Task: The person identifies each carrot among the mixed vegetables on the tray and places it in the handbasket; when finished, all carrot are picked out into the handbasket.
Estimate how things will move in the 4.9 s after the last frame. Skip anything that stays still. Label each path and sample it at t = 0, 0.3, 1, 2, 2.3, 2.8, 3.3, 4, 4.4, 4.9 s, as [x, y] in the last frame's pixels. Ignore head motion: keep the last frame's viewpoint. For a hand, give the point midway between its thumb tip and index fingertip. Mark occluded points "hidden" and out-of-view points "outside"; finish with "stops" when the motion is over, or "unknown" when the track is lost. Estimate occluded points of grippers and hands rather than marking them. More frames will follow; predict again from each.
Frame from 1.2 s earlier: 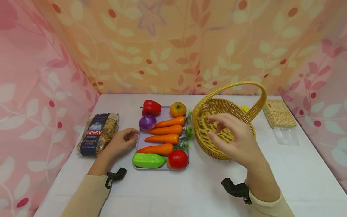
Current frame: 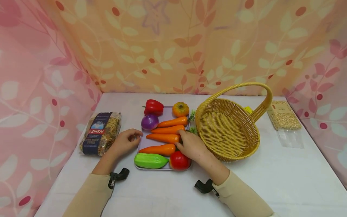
orange carrot with green top: [165, 138] [166, 136] [182, 124] [257, 113] [248, 113] [234, 116] [226, 121] stops
right hand: [176, 138] [174, 135] [196, 128] [274, 118] [261, 115] [243, 120] [234, 133] [242, 119] [247, 113] [227, 123]

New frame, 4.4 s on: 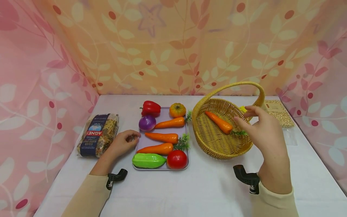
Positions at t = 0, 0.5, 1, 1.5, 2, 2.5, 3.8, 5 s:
orange carrot with green top: [163, 137] [163, 137] [163, 137] [163, 137] [162, 138] [162, 136] [182, 123] [260, 115]
right hand: [241, 112] [222, 121] [185, 131] [168, 135] [173, 136] [174, 137] [203, 127] [277, 118]

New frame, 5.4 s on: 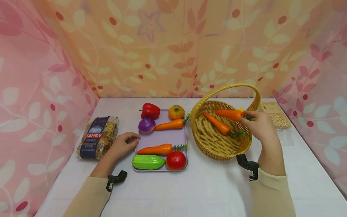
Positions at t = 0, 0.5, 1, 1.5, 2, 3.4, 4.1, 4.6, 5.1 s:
orange carrot with green top: [231, 115] [223, 118] [222, 121] stops
orange carrot with green top: [157, 149] [157, 149] [157, 149] [157, 149] [157, 149] [157, 150] [160, 143] [163, 137] [180, 128]
right hand: [242, 115] [233, 120] [232, 123] [232, 119] [232, 115] [168, 146] [167, 147] [170, 140] [192, 134]

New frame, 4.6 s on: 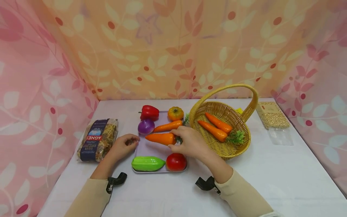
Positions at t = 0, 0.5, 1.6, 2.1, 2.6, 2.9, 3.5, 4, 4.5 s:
orange carrot with green top: [162, 139] [178, 129] [246, 112] [223, 116] [220, 120] stops
right hand: [169, 141] [190, 135] [259, 117] [230, 119] [231, 119] [235, 114] [229, 114] [194, 120] [167, 129]

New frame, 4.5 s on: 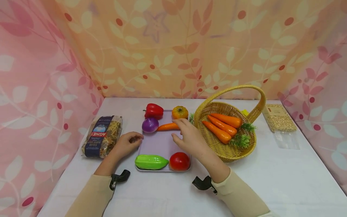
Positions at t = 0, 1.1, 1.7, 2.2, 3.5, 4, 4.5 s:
orange carrot with green top: [171, 126] [170, 131] [163, 140] [161, 140] [213, 119] [254, 122] [229, 118]
right hand: [171, 128] [177, 130] [176, 137] [175, 143] [235, 134] [276, 139] [243, 128]

